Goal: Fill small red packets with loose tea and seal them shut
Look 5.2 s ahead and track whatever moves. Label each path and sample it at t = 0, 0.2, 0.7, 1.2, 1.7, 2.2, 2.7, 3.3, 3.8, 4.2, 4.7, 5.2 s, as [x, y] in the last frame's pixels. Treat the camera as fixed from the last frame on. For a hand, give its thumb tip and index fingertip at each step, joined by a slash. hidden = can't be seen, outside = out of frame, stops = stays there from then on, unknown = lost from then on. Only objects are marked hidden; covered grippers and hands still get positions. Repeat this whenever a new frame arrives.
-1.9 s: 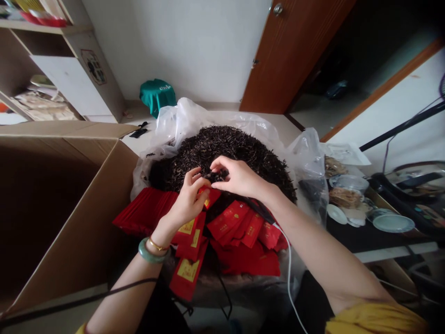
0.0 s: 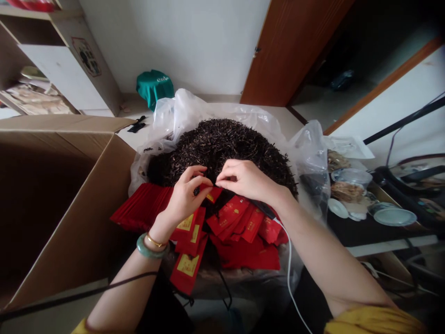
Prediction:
red tea packet with gold label: [211, 194] [209, 190] [207, 189] [208, 188] [209, 190] [210, 189] [215, 198] [215, 194] [214, 194] [214, 194] [223, 208] [224, 210]
black handheld heat sealer: [265, 210] [265, 210] [265, 210] [265, 210] [265, 210] hidden hidden hidden [254, 195] [251, 186] [237, 191] [235, 193]
left hand: [209, 186]/[211, 186] [208, 185]/[208, 185] [208, 192]/[207, 175] [211, 192]/[210, 180] [211, 190]/[215, 187] [215, 195]/[216, 179] [219, 186]/[214, 189] [229, 197]/[222, 191] [229, 195]/[222, 190] [229, 194]/[221, 190] [239, 210]/[231, 204] [238, 212]/[230, 205]
right hand: [220, 181]/[215, 185] [223, 185]/[209, 182] [215, 192]/[211, 188] [214, 194]/[210, 193] [214, 193]/[214, 192] [219, 190]/[219, 193] [221, 191]/[226, 195] [218, 185]/[216, 175] [242, 181]/[241, 171] [252, 192]/[255, 184] [237, 201]/[233, 184] [237, 199]/[230, 187]

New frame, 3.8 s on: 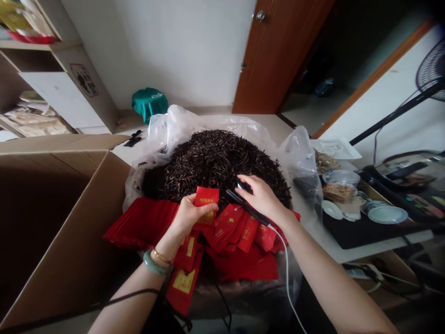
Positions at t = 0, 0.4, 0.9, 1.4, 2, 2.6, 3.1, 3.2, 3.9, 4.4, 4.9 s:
red tea packet with gold label: [207, 205] [207, 205] [216, 218] [217, 220] [218, 218] [217, 224] [207, 227] [199, 226] [191, 234] [195, 232] [188, 243]
black handheld heat sealer: [246, 203] [245, 194] [229, 201] [227, 203] [228, 197] [228, 203] [228, 198] [233, 193] [224, 202] [225, 203] [221, 208]
left hand: [221, 205]/[215, 200] [220, 204]/[214, 200] [230, 220]/[224, 214] [230, 221]/[223, 214] [230, 221]/[224, 213] [229, 216]/[223, 214] [220, 209]/[216, 206] [213, 203]/[209, 203] [188, 208]/[183, 216] [192, 209]/[188, 211] [188, 226]/[196, 219]
right hand: [234, 190]/[233, 180] [246, 200]/[248, 191] [229, 211]/[224, 194] [229, 208]/[222, 197] [232, 206]/[227, 193] [231, 209]/[225, 198] [231, 208]/[227, 195] [235, 202]/[231, 191] [228, 210]/[225, 198] [228, 211]/[225, 198] [225, 217]/[222, 202]

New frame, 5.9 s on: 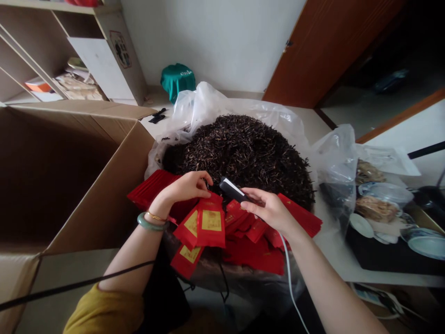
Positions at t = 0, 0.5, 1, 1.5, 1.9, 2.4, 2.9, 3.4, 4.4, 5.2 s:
red tea packet with gold label: [211, 221] [157, 177] hidden hidden hidden hidden hidden hidden hidden hidden
black handheld heat sealer: [237, 193] [241, 199] [254, 197] [263, 187] [268, 189] [278, 194] stops
red tea packet with gold label: [191, 225] [101, 212] hidden hidden hidden hidden hidden hidden hidden hidden
red packet with small gold lettering: [233, 213] [233, 213] [233, 213] [233, 213] [233, 213] [241, 214] [238, 194] [240, 211] [240, 206] [237, 200]
left hand: [211, 196]/[211, 188] [120, 145]/[103, 147] [55, 155]/[67, 146] [234, 215]/[229, 196] [244, 217]/[239, 194] [242, 218]/[237, 198] [237, 187]/[235, 189] [238, 198]/[230, 206] [234, 195]/[234, 198] [224, 178]/[227, 188]
right hand: [239, 203]/[238, 190] [247, 199]/[245, 186] [259, 193]/[256, 184] [266, 196]/[266, 184] [267, 193]/[270, 182] [250, 203]/[248, 205] [243, 202]/[248, 178] [248, 198]/[240, 183] [248, 199]/[247, 203] [235, 209]/[229, 201]

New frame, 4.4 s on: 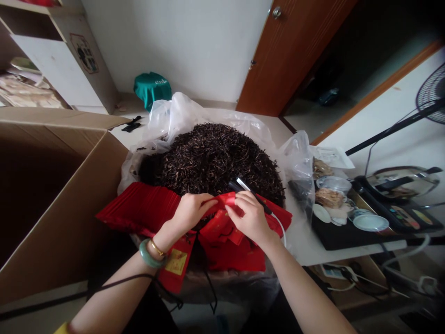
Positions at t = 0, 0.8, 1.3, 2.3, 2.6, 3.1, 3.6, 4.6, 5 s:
red packet with small gold lettering: [221, 212] [216, 206] [220, 207] [220, 214] [215, 209] [197, 196] [197, 192] [205, 192] [206, 193]
pinch of dark tea leaves: hidden hidden hidden hidden hidden hidden hidden [228, 173] [218, 184]
left hand: [215, 201]/[216, 204] [204, 186]/[208, 195] [220, 214]/[226, 189] [223, 226]/[230, 203] [216, 218]/[222, 213] [197, 199]/[197, 192] [197, 197]/[193, 189] [205, 199]/[204, 190] [206, 198]/[206, 188]
right hand: [228, 203]/[227, 207] [216, 214]/[210, 207] [228, 199]/[213, 201] [232, 193]/[208, 209] [235, 187]/[216, 214] [208, 218]/[201, 192] [206, 218]/[196, 201] [222, 183]/[221, 171] [217, 189]/[207, 179]

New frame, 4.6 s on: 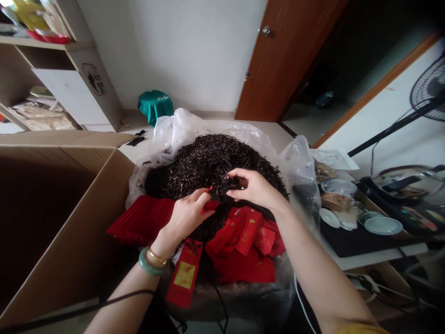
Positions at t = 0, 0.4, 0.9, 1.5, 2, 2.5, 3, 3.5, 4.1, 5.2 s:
pinch of dark tea leaves: [231, 184] [221, 194] [218, 194] [212, 189] [214, 193] hidden hidden hidden hidden hidden
left hand: [210, 209]/[208, 201] [211, 209]/[211, 199] [211, 209]/[211, 199] [211, 208]/[209, 196] [216, 207]/[210, 199] [211, 203]/[205, 196] [211, 204]/[205, 196] [212, 203]/[207, 195] [214, 207]/[207, 183] [213, 205]/[198, 174]
right hand: [225, 194]/[224, 181] [221, 199]/[211, 190] [225, 196]/[213, 194] [220, 193]/[205, 177] [221, 192]/[211, 187] [216, 224]/[210, 210] [221, 192]/[218, 188] [215, 193]/[207, 193] [223, 180]/[219, 181] [211, 201]/[208, 199]

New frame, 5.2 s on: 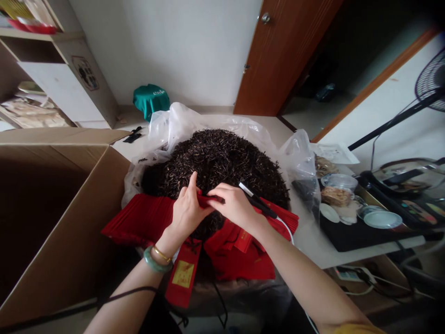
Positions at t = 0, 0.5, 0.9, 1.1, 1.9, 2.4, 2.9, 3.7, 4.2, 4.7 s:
black handheld heat sealer: [257, 200] [257, 200] [257, 200] [257, 200] [252, 184] [228, 200] [227, 201] [228, 202] [229, 201] [234, 188]
red packet with small gold lettering: [208, 200] [214, 213] [217, 211] [216, 213] [212, 210] [216, 219] [216, 219] [216, 223] [216, 220] [214, 216]
left hand: [210, 203]/[194, 171] [218, 199]/[215, 201] [229, 217]/[225, 208] [228, 216]/[224, 205] [225, 209]/[220, 203] [232, 220]/[225, 214] [232, 219]/[226, 214] [233, 221]/[227, 214] [231, 216]/[224, 213] [224, 204]/[215, 202]
right hand: [208, 199]/[205, 197] [216, 200]/[218, 203] [223, 195]/[225, 199] [220, 199]/[221, 202] [245, 193]/[248, 186] [224, 210]/[219, 198] [225, 210]/[219, 198] [226, 215]/[220, 199] [226, 210]/[221, 199] [228, 201]/[227, 191]

